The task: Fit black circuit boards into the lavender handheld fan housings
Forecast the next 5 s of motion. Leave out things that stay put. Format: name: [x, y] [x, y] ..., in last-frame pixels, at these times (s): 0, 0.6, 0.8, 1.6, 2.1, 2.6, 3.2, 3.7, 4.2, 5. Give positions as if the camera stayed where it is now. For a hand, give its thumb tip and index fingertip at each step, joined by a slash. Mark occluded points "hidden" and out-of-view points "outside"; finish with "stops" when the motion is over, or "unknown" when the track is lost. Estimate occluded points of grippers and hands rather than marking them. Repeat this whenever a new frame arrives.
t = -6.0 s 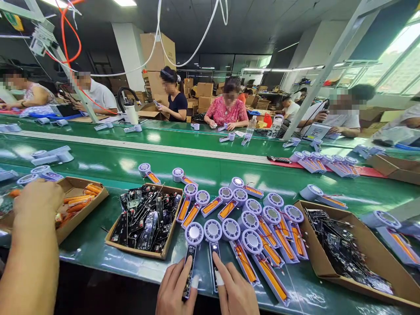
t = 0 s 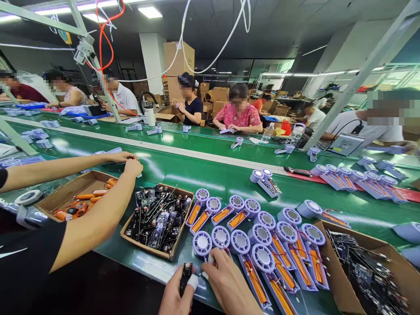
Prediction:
black circuit board: [186, 277] [186, 275] [188, 276] [190, 276] [191, 276] [194, 273] [197, 273] [186, 271] [196, 266] [193, 273]
left hand: [198, 273]/[197, 272] [198, 271]/[200, 279] [197, 275]/[196, 293] unknown
right hand: [214, 270]/[204, 271] [208, 271]/[197, 273] [209, 274]/[199, 272] [204, 272]/[206, 270] [209, 272]/[206, 277] [209, 270]/[204, 277] [219, 273]/[207, 266] [229, 284]/[213, 283] [209, 268]/[203, 267] [209, 270]/[203, 276]

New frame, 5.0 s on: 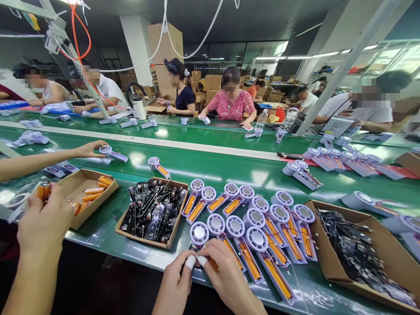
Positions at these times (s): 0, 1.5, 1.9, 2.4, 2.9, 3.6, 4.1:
black circuit board: [189, 261] [183, 265] [187, 265] [183, 265] [187, 269] [183, 261] [196, 267]
left hand: [195, 259]/[199, 259] [184, 266]/[192, 247] [185, 269]/[196, 252] [185, 264]/[188, 246] [187, 272]/[193, 255] [195, 264]/[193, 254] unknown
right hand: [205, 256]/[198, 262] [228, 252]/[215, 238] [216, 260]/[203, 265] [203, 254]/[198, 256] [204, 261]/[197, 264] [200, 255]/[190, 255] [207, 250]/[200, 249]

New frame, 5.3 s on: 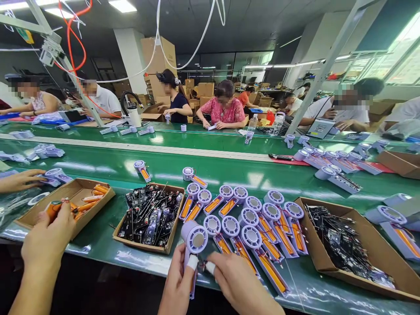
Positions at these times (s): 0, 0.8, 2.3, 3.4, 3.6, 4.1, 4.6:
lavender fan housing with orange battery: [194, 253] [200, 255] [194, 247] [198, 245] [193, 244] stops
black circuit board: [203, 266] [216, 271] [198, 260] [198, 268] [195, 258] stops
black circuit board: hidden hidden hidden hidden hidden [184, 242] [201, 278]
left hand: [192, 256]/[190, 244] [200, 264]/[197, 246] [193, 260]/[188, 245] [168, 233]/[174, 223] [160, 223]/[167, 218] [190, 259]/[185, 246] [208, 272]/[205, 272]
right hand: [213, 269]/[206, 270] [208, 261]/[212, 286] [201, 278]/[198, 247] [201, 281]/[201, 246] [212, 274]/[210, 243] [224, 245]/[216, 241] [230, 247]/[225, 252]

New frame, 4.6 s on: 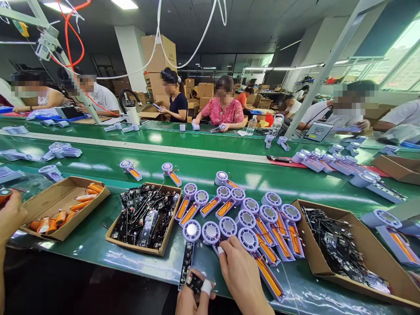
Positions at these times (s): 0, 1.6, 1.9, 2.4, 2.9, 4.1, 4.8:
lavender fan housing with orange battery: [215, 244] [212, 254] stops
black circuit board: [196, 283] [197, 260] [202, 265] [202, 265] [202, 265] [199, 270] [196, 270]
left hand: [203, 277]/[200, 276] [195, 265]/[195, 255] [204, 269]/[208, 271] [198, 274]/[206, 261] [197, 272]/[210, 270] [197, 270]/[203, 262] [199, 270]/[204, 257]
right hand: [226, 250]/[220, 255] [218, 264]/[209, 263] [219, 264]/[211, 267] [217, 259]/[208, 262] [216, 261]/[206, 264] [216, 263]/[206, 265] [217, 260]/[206, 256]

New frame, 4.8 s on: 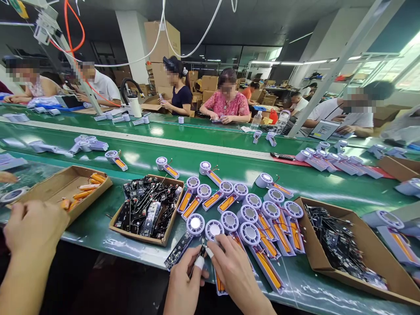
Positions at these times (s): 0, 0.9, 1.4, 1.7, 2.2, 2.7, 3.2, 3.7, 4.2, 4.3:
lavender fan housing with orange battery: [216, 243] [216, 243] [216, 243] [216, 243] [216, 243] [216, 243] [216, 243] [213, 250] stops
black circuit board: [198, 260] [196, 260] [199, 260] [201, 257] [199, 256] [200, 262] [202, 260] [227, 275] [239, 284] [239, 278]
left hand: [201, 260]/[206, 248] [201, 261]/[208, 250] [197, 267]/[205, 244] [195, 272]/[215, 251] [199, 262]/[202, 245] [199, 264]/[206, 247] [200, 258]/[211, 248] [208, 263]/[208, 247] [218, 254]/[216, 239] [215, 251]/[214, 239]
right hand: [218, 251]/[208, 246] [215, 252]/[205, 248] [225, 256]/[216, 254] [218, 244]/[213, 242] [214, 249]/[211, 254] [214, 249]/[209, 254] [212, 249]/[204, 252] [223, 250]/[216, 248] [226, 258]/[227, 249] [227, 254]/[226, 243]

